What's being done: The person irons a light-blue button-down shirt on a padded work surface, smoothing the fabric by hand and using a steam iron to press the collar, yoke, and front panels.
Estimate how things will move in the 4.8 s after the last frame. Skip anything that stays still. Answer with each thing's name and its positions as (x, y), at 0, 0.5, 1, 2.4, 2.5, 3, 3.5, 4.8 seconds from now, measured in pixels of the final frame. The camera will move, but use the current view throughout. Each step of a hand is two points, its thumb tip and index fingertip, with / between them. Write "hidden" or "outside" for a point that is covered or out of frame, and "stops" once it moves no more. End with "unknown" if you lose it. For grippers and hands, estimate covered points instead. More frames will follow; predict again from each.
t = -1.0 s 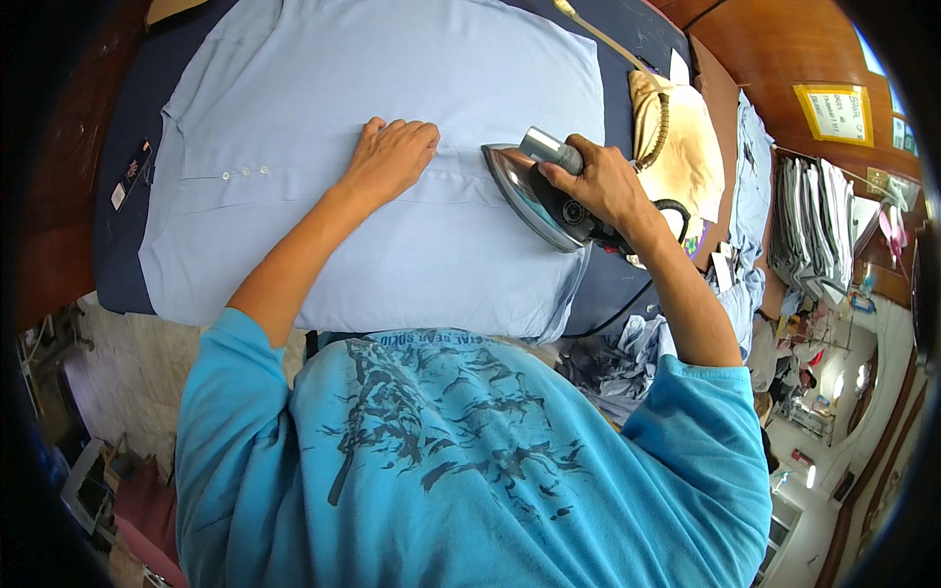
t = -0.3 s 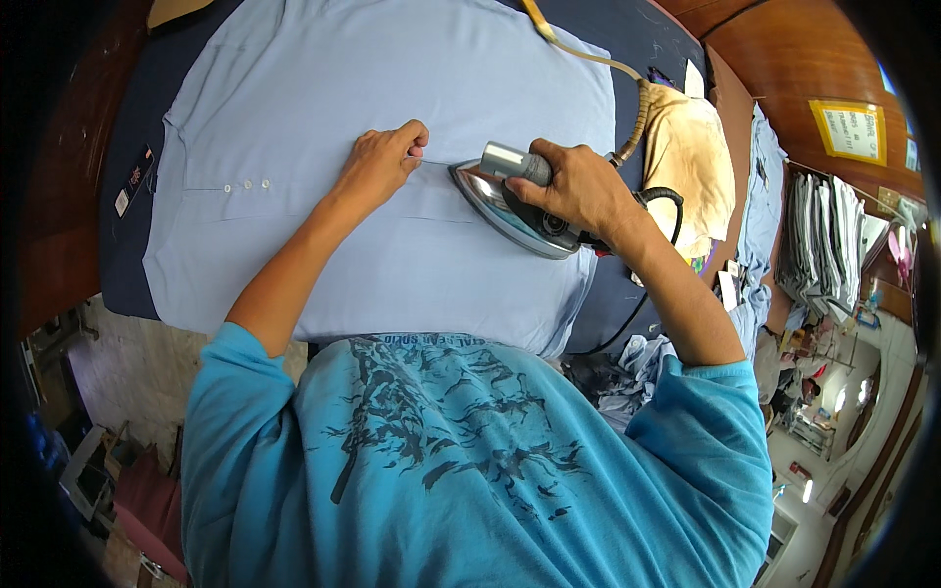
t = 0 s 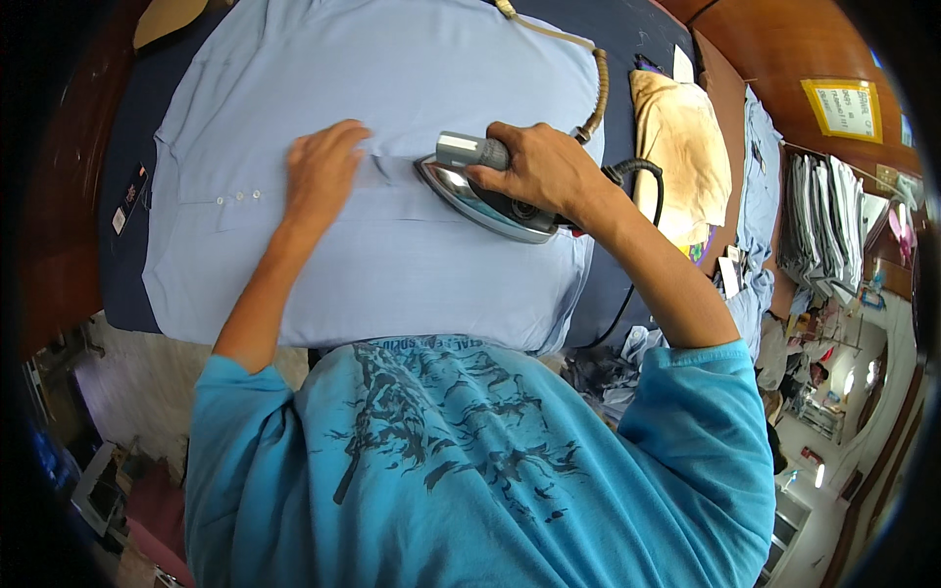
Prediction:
steam iron with gray handle: (493, 193) (491, 193) (530, 208) (488, 192) (487, 192) (453, 188) (584, 126) (686, 160)
left hand: (352, 155)/(359, 130) (261, 171)/(249, 140) (303, 169)/(305, 125) (224, 162)/(211, 137) stops
right hand: (476, 172)/(503, 151) (475, 172)/(497, 148) (523, 193)/(541, 168) (473, 175)/(496, 148) (474, 176)/(496, 148) (437, 178)/(460, 150) (582, 88)/(609, 63) (537, 205)/(556, 167)

